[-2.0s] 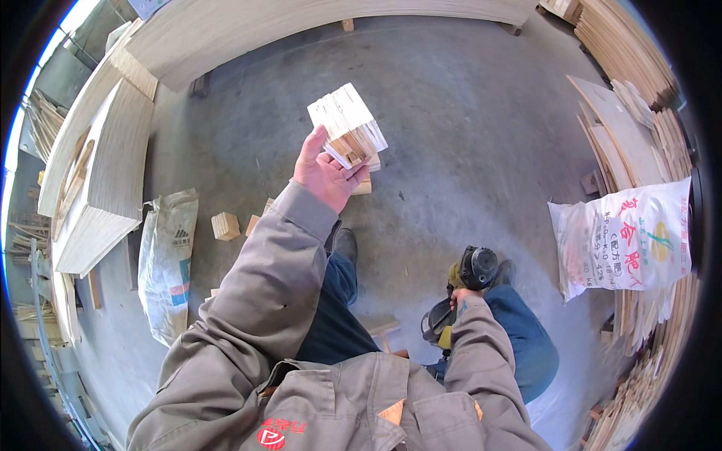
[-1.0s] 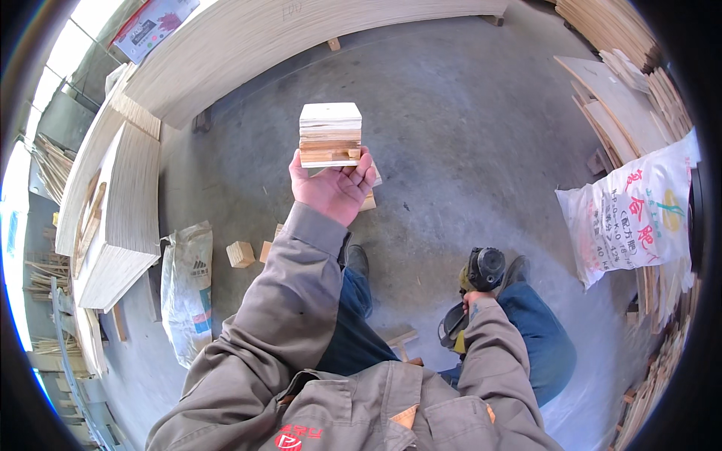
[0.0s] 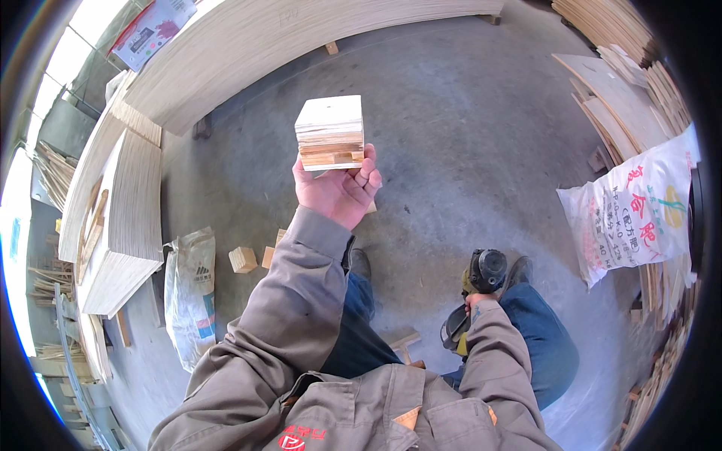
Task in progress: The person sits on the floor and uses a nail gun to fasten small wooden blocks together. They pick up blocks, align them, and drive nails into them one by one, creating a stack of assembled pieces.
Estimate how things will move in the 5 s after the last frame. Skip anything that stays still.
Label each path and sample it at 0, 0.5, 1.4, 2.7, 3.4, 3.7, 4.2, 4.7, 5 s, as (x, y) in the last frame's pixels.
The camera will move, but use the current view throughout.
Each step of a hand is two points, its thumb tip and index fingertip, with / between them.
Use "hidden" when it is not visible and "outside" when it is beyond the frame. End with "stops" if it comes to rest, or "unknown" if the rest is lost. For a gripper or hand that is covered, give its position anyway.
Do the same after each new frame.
layered plywood block: (331, 133) (332, 141) (354, 180) (355, 129) (351, 137) (351, 139) (354, 138) stops
left hand: (305, 150)/(359, 140) (307, 145)/(377, 148) (352, 150)/(386, 157) (330, 140)/(378, 136) (324, 142)/(368, 139) (326, 143)/(368, 141) (324, 144)/(369, 140) (323, 145)/(368, 142) (324, 141)/(376, 140)

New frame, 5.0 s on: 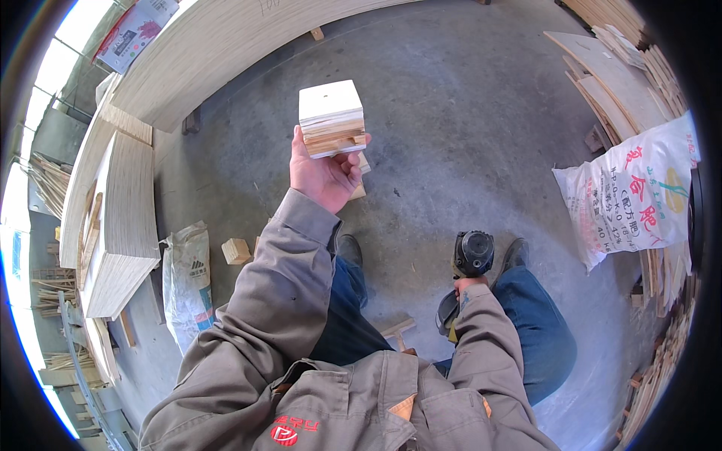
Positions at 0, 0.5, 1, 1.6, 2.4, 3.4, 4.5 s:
layered plywood block: (333, 118) (333, 114) (337, 115) (337, 113) (327, 113) (342, 118) (272, 88)
left hand: (298, 128)/(351, 122) (291, 126)/(358, 121) (295, 121)/(362, 120) (288, 131)/(347, 116) (272, 130)/(345, 117) (258, 135)/(289, 134) (365, 228)/(366, 195)

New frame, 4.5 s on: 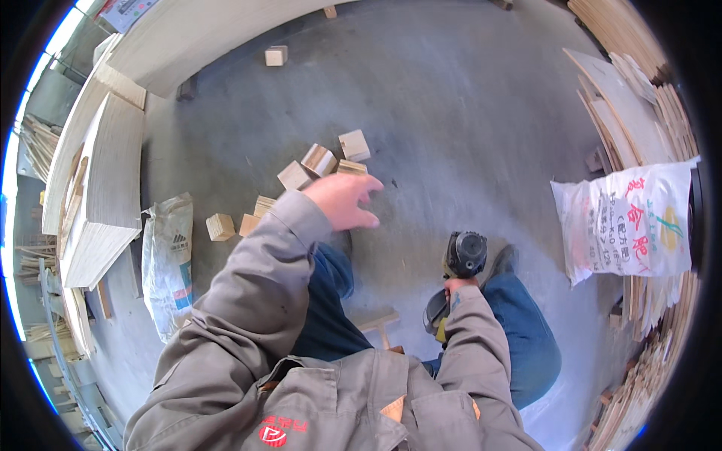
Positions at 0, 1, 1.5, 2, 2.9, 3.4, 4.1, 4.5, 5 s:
yellow and black nail gun: (463, 262) (464, 280) (465, 278) (464, 281) (462, 265) (459, 233) (445, 206) (473, 250) (475, 267)
layered plywood block: (352, 169) (352, 169) (372, 185) (405, 210) (413, 207) stops
left hand: (370, 220)/(374, 185) (343, 194)/(358, 163) (363, 191)/(361, 173) (398, 207)/(393, 212) (350, 143)/(345, 131) (363, 124)/(349, 105) (349, 131)/(337, 108) (361, 137)/(351, 113) (383, 192)/(383, 172)
right hand: (445, 284)/(448, 286) (447, 299)/(449, 298) (449, 296)/(451, 291) (447, 298)/(449, 290) (446, 290)/(448, 292) (444, 259)/(446, 262) (433, 236)/(432, 231) (458, 273)/(460, 274) (456, 287)/(457, 288)

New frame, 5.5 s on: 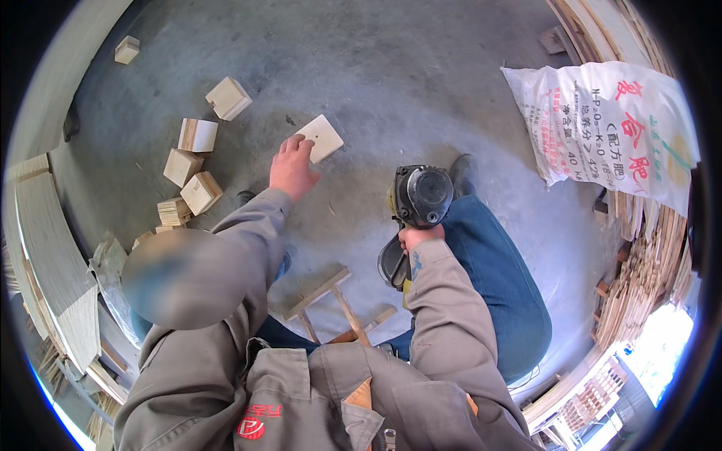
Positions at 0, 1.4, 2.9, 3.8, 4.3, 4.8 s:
yellow and black nail gun: (419, 203) (424, 206) (407, 173) (402, 168) (422, 202) (414, 200)
left hand: (314, 172)/(311, 143) (302, 169)/(302, 171) (169, 155)/(150, 111) (160, 160)/(145, 118) (210, 146)/(200, 109) (286, 183)/(292, 137)
right hand: (406, 233)/(408, 232) (407, 239)/(408, 239) (395, 210)/(398, 211) (392, 206)/(396, 208) (408, 233)/(409, 234) (402, 231)/(404, 231)

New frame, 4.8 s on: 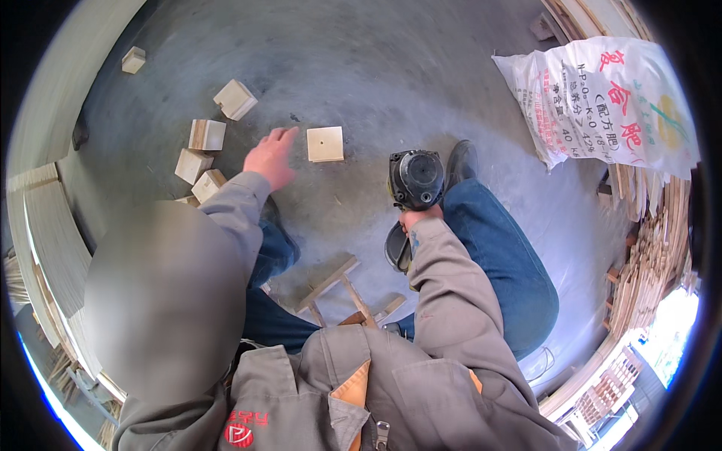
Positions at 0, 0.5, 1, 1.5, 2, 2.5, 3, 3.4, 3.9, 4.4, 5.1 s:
yellow and black nail gun: (414, 187) (418, 195) (420, 181) (425, 177) (426, 174) (423, 177) (419, 179) (423, 186) (428, 191) (424, 192) (410, 179)
layered plywood block: (325, 144) (329, 145) (231, 108) (165, 231) (233, 285) (249, 294) hidden hidden hidden hidden hidden
layered plywood block: (210, 186) (210, 186) (210, 186) (210, 186) (210, 186) (210, 186) (210, 186) (210, 186) (227, 177) (301, 143) (307, 149)
left hand: (290, 173)/(294, 130) (312, 159)/(317, 129) (224, 130)/(211, 100) (166, 247)/(144, 237) (241, 305)/(213, 285) (245, 311)/(231, 289) (221, 257)/(201, 231) (220, 213)/(200, 180) (227, 194)/(212, 171) (295, 159)/(287, 133) (208, 141)/(205, 123)
right hand: (405, 218)/(407, 217) (409, 224)/(411, 221) (407, 214)/(410, 212) (417, 204)/(417, 204) (420, 203)/(420, 200) (417, 207)/(417, 207) (411, 211)/(414, 207) (416, 219)/(416, 217) (419, 222)/(421, 222) (414, 226)/(414, 225) (405, 213)/(407, 216)

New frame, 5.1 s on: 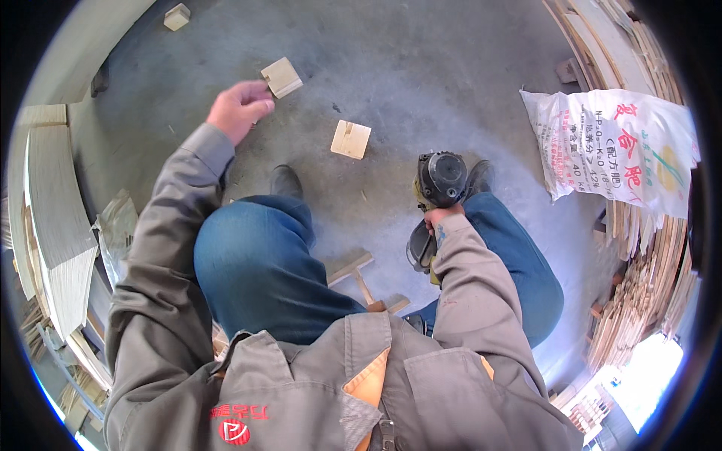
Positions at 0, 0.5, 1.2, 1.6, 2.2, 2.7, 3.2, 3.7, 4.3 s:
yellow and black nail gun: (438, 187) (429, 182) (422, 155) (387, 131) (430, 175) (434, 192) (423, 193) (431, 201) (434, 201)
layered plywood block: (351, 140) (351, 140) (351, 140) (351, 140) (351, 140) (351, 140) (354, 136) (353, 136) (323, 126)
left hand: (268, 103)/(266, 86) (308, 136)/(298, 102) (255, 57)/(238, 43) (242, 49)/(230, 39) (255, 58)/(238, 35) (303, 92)/(288, 70) (348, 154)/(330, 133) (364, 150)/(345, 130) (332, 140)/(305, 125)
right hand: (428, 218)/(429, 221) (419, 215)/(421, 219) (411, 191)/(413, 192) (381, 171)/(384, 175) (418, 208)/(422, 205) (419, 221)/(421, 223) (413, 220)/(419, 215) (419, 227)/(422, 227) (421, 229)/(424, 228)

